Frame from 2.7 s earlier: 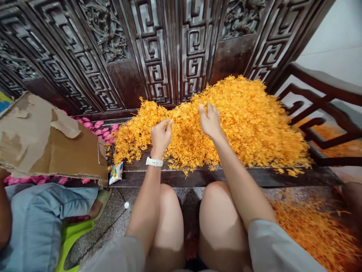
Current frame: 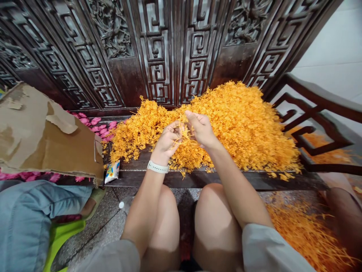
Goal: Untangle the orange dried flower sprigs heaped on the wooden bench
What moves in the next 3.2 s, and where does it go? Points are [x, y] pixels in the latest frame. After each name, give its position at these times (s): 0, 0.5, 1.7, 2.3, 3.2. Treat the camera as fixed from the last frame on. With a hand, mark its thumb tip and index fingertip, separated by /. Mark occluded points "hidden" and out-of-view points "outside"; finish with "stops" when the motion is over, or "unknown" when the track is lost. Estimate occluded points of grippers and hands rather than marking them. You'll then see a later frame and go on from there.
small bunch of orange flower sprigs: [183, 131] [187, 133] [158, 131] [173, 123] [178, 124]
left hand: [183, 136]/[180, 128] [178, 123]/[173, 122] [158, 119]/[155, 122] [177, 119]/[176, 122] [181, 119]/[181, 123]
right hand: [187, 108]/[193, 125] [209, 103]/[209, 115] [201, 124]/[200, 127] [178, 127]/[181, 123] [181, 130]/[188, 130]

